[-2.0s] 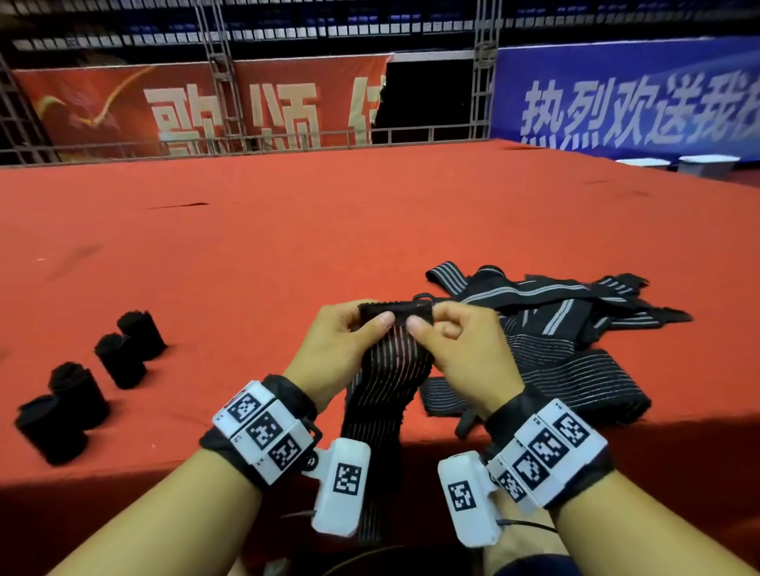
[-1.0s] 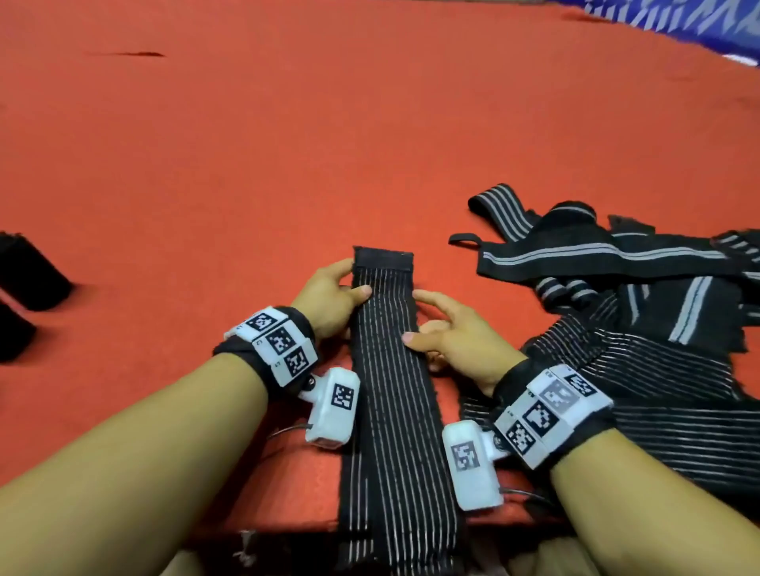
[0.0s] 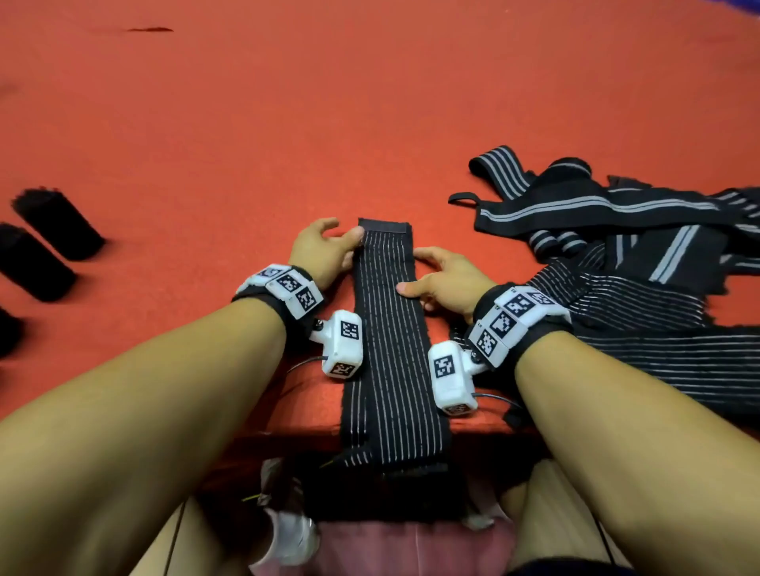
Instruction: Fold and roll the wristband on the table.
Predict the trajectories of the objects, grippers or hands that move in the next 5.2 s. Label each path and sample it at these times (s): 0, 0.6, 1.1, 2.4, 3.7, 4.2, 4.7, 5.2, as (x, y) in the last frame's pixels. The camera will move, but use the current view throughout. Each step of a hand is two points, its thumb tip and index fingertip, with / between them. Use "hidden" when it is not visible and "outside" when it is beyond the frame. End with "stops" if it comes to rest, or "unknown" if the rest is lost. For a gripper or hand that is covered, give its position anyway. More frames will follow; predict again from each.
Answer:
black pinstriped wristband: (394, 344) (391, 346) (393, 364) (389, 380) (384, 364) (388, 334) (382, 326) (380, 335)
left hand: (358, 229)/(338, 223) (362, 353)/(362, 332) (370, 420)/(351, 440) (348, 471)/(370, 492) (367, 399)/(332, 371) (352, 317)/(357, 366) (364, 316)/(376, 341) (368, 344)/(360, 308)
right hand: (397, 289)/(409, 252) (389, 304)/(408, 282) (413, 407)/(422, 338) (405, 376)/(437, 328) (382, 402)/(394, 375) (396, 350)/(400, 349) (392, 337)/(404, 307) (385, 350)/(384, 319)

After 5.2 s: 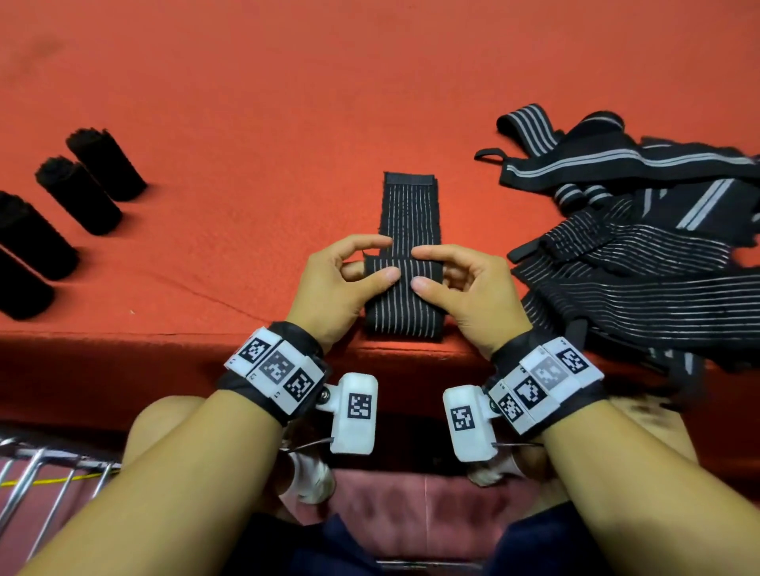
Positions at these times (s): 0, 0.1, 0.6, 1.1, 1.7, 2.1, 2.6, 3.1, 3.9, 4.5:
left hand: (394, 275)/(387, 243) (394, 279)/(387, 244) (393, 286)/(389, 278) (399, 288)/(398, 263) (388, 285)/(388, 267) (396, 291)/(394, 269) (403, 289)/(402, 274) (405, 287)/(405, 284) (397, 289)/(400, 270) (405, 284)/(406, 275)
right hand: (411, 279)/(411, 250) (409, 285)/(411, 252) (408, 283)/(412, 272) (419, 281)/(417, 271) (411, 287)/(411, 268) (413, 286)/(413, 268) (414, 289)/(415, 272) (413, 289)/(417, 267) (406, 309)/(411, 273) (410, 289)/(419, 262)

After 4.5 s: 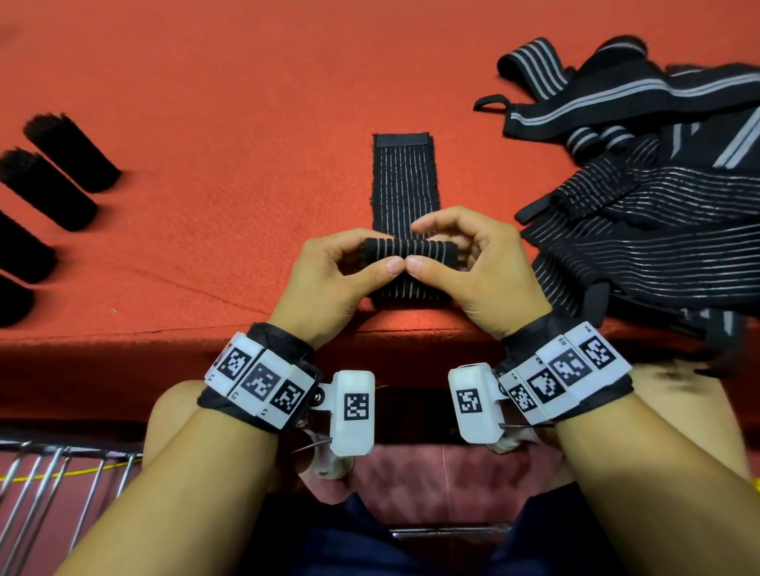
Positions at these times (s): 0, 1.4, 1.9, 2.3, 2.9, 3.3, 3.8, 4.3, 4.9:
left hand: (400, 258)/(401, 248) (393, 254)/(391, 242) (398, 249)/(397, 239) (392, 240)/(394, 247) (394, 236)/(397, 251) (399, 250)/(395, 234) (401, 240)/(397, 248) (408, 264)/(402, 243) (401, 251)/(402, 222)
right hand: (406, 264)/(414, 232) (408, 283)/(407, 241) (403, 260)/(404, 240) (404, 276)/(404, 241) (407, 287)/(404, 240) (401, 255)/(408, 250) (398, 288)/(404, 246) (410, 248)/(404, 246) (404, 237)/(395, 248)

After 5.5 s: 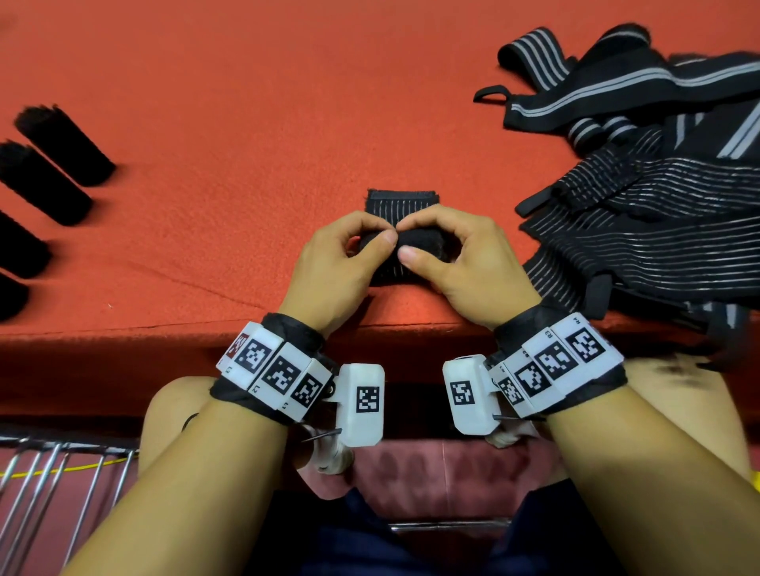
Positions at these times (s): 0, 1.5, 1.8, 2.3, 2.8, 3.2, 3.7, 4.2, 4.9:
black pinstriped wristband: (403, 241) (398, 243) (397, 241) (399, 241) (401, 247) (403, 229) (400, 244) (348, 211) outside
left hand: (391, 235)/(398, 234) (399, 255)/(396, 226) (395, 235)/(394, 217) (400, 266)/(396, 224) (413, 276)/(399, 223) (397, 224)/(401, 243) (402, 240)/(399, 236) (377, 236)/(347, 214) (111, 265)/(112, 266)
right hand: (401, 250)/(399, 229) (401, 228)/(404, 223) (405, 238)/(406, 222) (406, 233)/(406, 213) (419, 203)/(412, 228) (406, 226)/(412, 227) (404, 229)/(416, 250) (397, 223)/(419, 228) (157, 274)/(141, 230)

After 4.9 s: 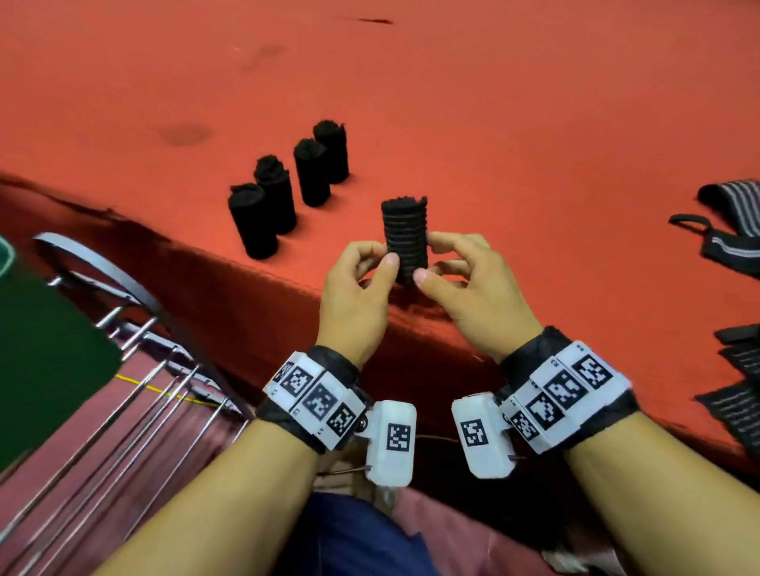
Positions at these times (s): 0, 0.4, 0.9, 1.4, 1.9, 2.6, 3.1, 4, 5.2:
black pinstriped wristband: (405, 235) (365, 227) (324, 182) (307, 179) (312, 186) (313, 191) stops
black pinstriped wristband: (734, 410) (734, 410) (734, 410) (734, 410) (734, 410) (734, 410) (734, 410) outside outside
left hand: (394, 256)/(392, 256) (333, 269)/(346, 249) (271, 162)/(269, 135) (276, 186)/(275, 163) (280, 181)/(280, 162) (412, 166)/(414, 157) (721, 346)/(731, 332) outside outside
right hand: (417, 274)/(418, 238) (347, 248)/(359, 225) (315, 193)/(334, 175) (301, 188)/(319, 180) (304, 206)/(326, 195) (407, 214)/(429, 199) (730, 335)/(751, 322) outside outside

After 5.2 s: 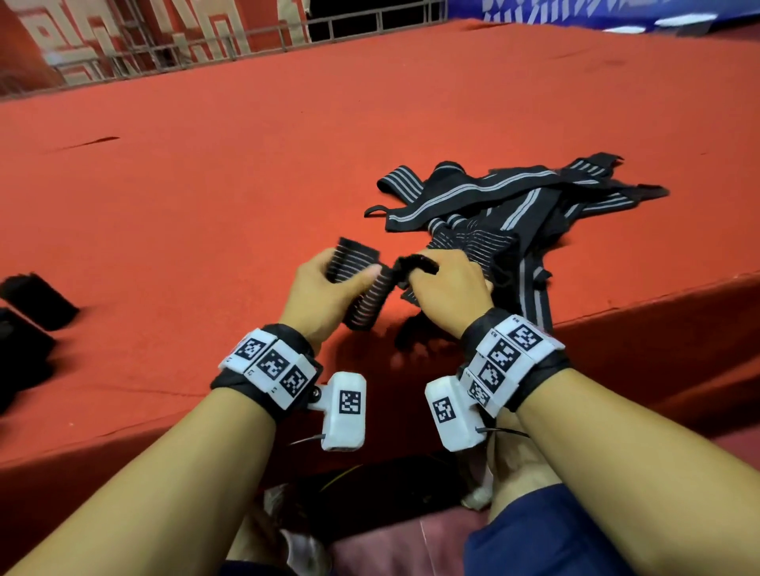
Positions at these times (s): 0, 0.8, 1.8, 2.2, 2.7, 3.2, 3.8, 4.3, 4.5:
black pinstriped wristband: (368, 283) (330, 259) (284, 314) (185, 288) outside (263, 341) (309, 327) (298, 353) (298, 353)
left hand: (374, 266)/(368, 260) (316, 249)/(317, 255) (233, 283)/(241, 260) (244, 255)/(237, 227) (47, 87)/(82, 71) (231, 240)/(241, 247) (281, 244)/(276, 235) (345, 246)/(350, 231) (418, 263)/(417, 247)
right hand: (408, 271)/(407, 282) (424, 291)/(427, 293) (301, 252)/(308, 244) (233, 214)/(232, 220) (110, 65)/(113, 66) (270, 225)/(277, 235) (297, 250)/(309, 224) (350, 248)/(351, 234) (428, 251)/(432, 228)

